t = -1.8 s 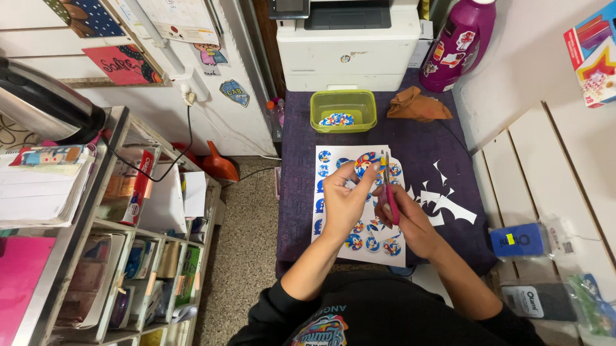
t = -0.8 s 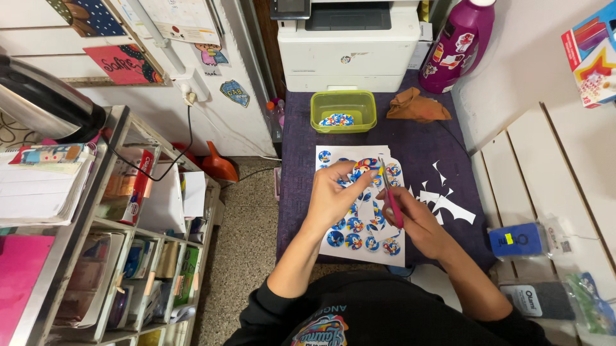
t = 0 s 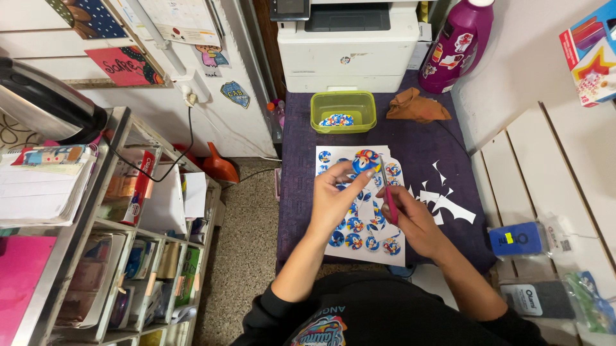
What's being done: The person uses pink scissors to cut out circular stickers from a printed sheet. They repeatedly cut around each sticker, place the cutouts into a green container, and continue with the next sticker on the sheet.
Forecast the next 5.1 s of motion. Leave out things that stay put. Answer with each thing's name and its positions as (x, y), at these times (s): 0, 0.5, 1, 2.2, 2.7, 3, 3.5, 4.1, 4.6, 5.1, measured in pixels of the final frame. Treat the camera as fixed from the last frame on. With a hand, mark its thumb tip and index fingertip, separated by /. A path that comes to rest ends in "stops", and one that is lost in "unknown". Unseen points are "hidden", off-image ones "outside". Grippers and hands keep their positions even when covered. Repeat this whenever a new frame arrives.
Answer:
pink scissors: (389, 194) (384, 194) (383, 197) (346, 174) (383, 102) (398, 142) (396, 223) (418, 219) (423, 199) (461, 201)
round Sonic sticker: (366, 161) (366, 162) (366, 165) (337, 196) (340, 113) hidden hidden hidden hidden hidden
strip of blue round stickers: hidden hidden hidden (331, 180) (331, 180) (331, 180) (353, 188) (392, 172) (393, 171) (422, 166)
left hand: (370, 175)/(364, 169) (371, 175)/(372, 175) (368, 176)/(370, 179) (320, 206)/(319, 201) (322, 225)/(320, 215) (336, 220)/(333, 210) (363, 217)/(354, 214) (378, 205)/(376, 200) (391, 206)/(384, 201) (404, 195)/(403, 191)
right hand: (388, 207)/(378, 198) (381, 206)/(370, 197) (382, 209)/(373, 203) (335, 191)/(340, 176) (371, 110)/(375, 108) (381, 145)/(394, 143) (384, 233)/(400, 221) (407, 229)/(420, 214) (405, 208)/(427, 194) (462, 203)/(472, 196)

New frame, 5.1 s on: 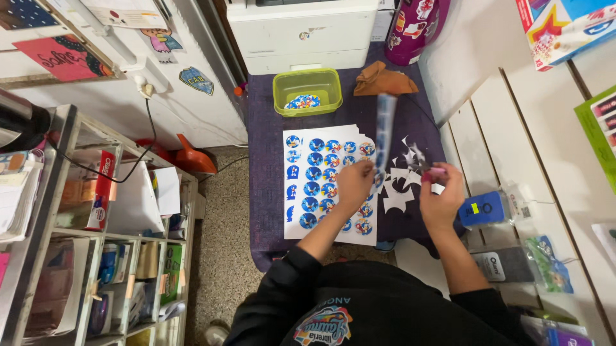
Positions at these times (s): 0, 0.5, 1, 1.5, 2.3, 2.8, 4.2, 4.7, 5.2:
pink scissors: (427, 170) (445, 168) (385, 190) (394, 166) (358, 127) (338, 176) (328, 184) stops
round Sonic sticker: hidden (384, 175) (367, 169) (347, 163) (324, 152) (321, 143) (305, 163) stops
strip of blue round stickers: (383, 137) (372, 128) (325, 160) (302, 164) stops
star-shaped white paper scrap: hidden hidden hidden hidden hidden (341, 87) (284, 116) stops
left hand: (374, 169)/(374, 165) (365, 160)/(362, 155) (329, 162)/(333, 173) (340, 164)/(337, 158) (319, 162)/(316, 157) (318, 160)/(316, 158) (314, 179)/(307, 176) stops
right hand: (428, 172)/(437, 164) (444, 170)/(460, 160) (373, 184)/(373, 185) (381, 173)/(402, 159) (350, 134)/(357, 99) (333, 193)/(320, 176) (327, 201)/(314, 199) (328, 200)/(313, 190) (329, 200)/(313, 187)

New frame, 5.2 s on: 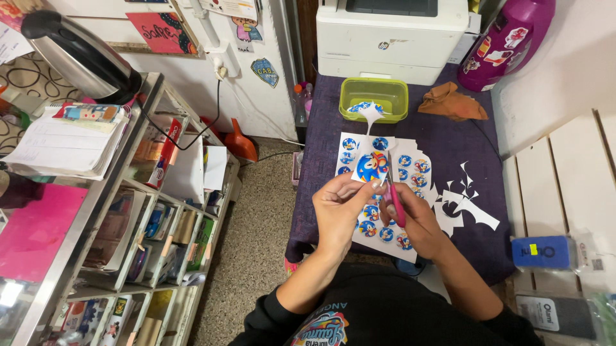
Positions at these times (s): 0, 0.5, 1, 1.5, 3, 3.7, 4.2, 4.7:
pink scissors: (394, 189) (394, 190) (401, 188) (418, 189) (413, 190) (415, 188) (409, 190) (408, 191)
round Sonic sticker: (372, 167) (373, 167) (383, 160) (399, 168) (394, 167) (400, 162) (390, 162) (391, 165)
star-shaped white paper scrap: (371, 114) (377, 114) (405, 110) (436, 116) (446, 130) (461, 146) (450, 158) (447, 170)
left hand: (381, 185)/(371, 176) (378, 185)/(367, 178) (377, 174)/(371, 167) (391, 175)/(390, 180) (393, 170)/(390, 174) (405, 169)/(404, 177) (394, 172)/(392, 180) (402, 170)/(400, 179)
right hand: (391, 206)/(376, 190) (393, 207)/(380, 193) (397, 206)/(384, 192) (410, 208)/(394, 194) (407, 209)/(393, 191) (407, 206)/(394, 194) (405, 211)/(391, 194) (402, 210)/(388, 193)

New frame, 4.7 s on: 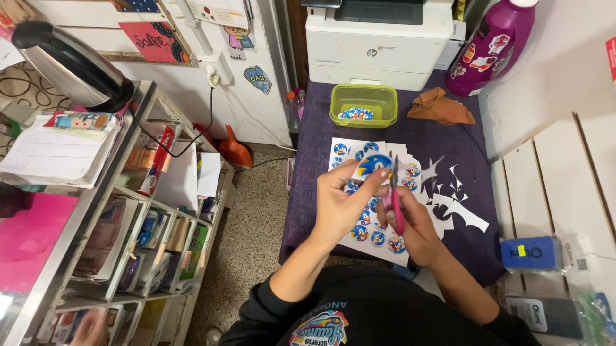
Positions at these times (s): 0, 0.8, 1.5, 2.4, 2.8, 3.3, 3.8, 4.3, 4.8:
pink scissors: (395, 194) (396, 193) (410, 189) (413, 188) (411, 187) (413, 191) stops
round Sonic sticker: (375, 168) (375, 161) (395, 159) (397, 159) (395, 159) (399, 157) (405, 162) (404, 162) (401, 165)
left hand: (386, 172)/(384, 181) (378, 171)/(373, 174) (395, 166)/(389, 176) (404, 168)/(399, 177) (397, 168)/(393, 177) (401, 167)/(399, 172) (408, 171)/(404, 180) (407, 169)/(404, 180) (401, 173)/(396, 181)
right hand: (389, 213)/(375, 196) (393, 213)/(382, 198) (402, 208)/(388, 194) (406, 206)/(392, 191) (405, 207)/(391, 192) (406, 211)/(395, 197) (411, 209)/(398, 201) (411, 208)/(400, 200) (409, 210)/(399, 196)

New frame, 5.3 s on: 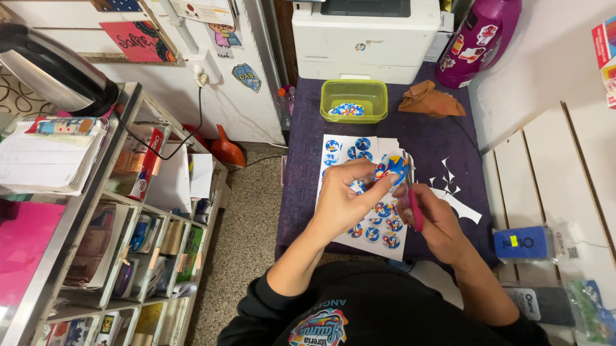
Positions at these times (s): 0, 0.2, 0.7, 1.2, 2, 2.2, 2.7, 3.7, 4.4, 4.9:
pink scissors: (412, 191) (410, 191) (402, 187) (407, 188) (408, 188) (407, 188) (401, 186) (403, 189) (414, 188) (437, 187)
round Sonic sticker: (391, 169) (388, 168) (381, 161) (383, 162) (386, 159) (386, 160) (378, 159) (378, 163) (396, 158) (423, 155)
left hand: (389, 177)/(389, 182) (385, 176)/(384, 180) (386, 165)/(387, 171) (388, 167)/(386, 175) (388, 166)/(387, 166) (389, 165)/(387, 166) (375, 166)/(374, 167) (377, 168)/(374, 171) (394, 166)/(390, 174) (420, 160)/(415, 170)
right hand: (407, 211)/(397, 196) (405, 210)/(396, 194) (395, 206)/(385, 190) (401, 206)/(392, 192) (401, 206)/(388, 190) (401, 205)/(389, 189) (397, 206)/(386, 191) (400, 209)/(389, 195) (407, 207)/(396, 193) (430, 202)/(420, 192)

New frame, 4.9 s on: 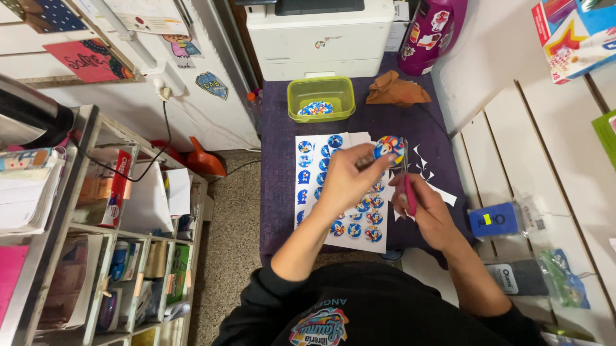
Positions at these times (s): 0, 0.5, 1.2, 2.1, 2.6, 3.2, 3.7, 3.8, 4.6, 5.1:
pink scissors: (407, 179) (416, 170) (406, 169) (430, 174) (413, 175) (393, 190) (401, 175) (389, 176) (364, 204) (365, 211)
round Sonic sticker: (389, 150) (407, 143) (399, 143) (331, 97) hidden hidden hidden hidden hidden hidden
Sonic sticker with white paper border: hidden hidden hidden (363, 201) (363, 201) (362, 203) (350, 177) (347, 168) (329, 180) (332, 191)
left hand: (387, 156)/(384, 165) (400, 150)/(400, 150) (394, 150)/(392, 150) (327, 97)/(329, 101) (315, 114)/(315, 119) (365, 207)/(361, 183) (349, 178)/(346, 179) (347, 172)/(344, 172) (342, 183)/(341, 181) (349, 189)/(346, 190)
right hand: (403, 195)/(392, 186) (411, 180)/(404, 177) (401, 178)/(396, 176) (423, 181)/(419, 178) (405, 183)/(402, 178) (388, 187)/(384, 188) (391, 181)/(393, 174) (376, 186)/(382, 172) (361, 224)/(351, 209) (364, 232)/(353, 223)

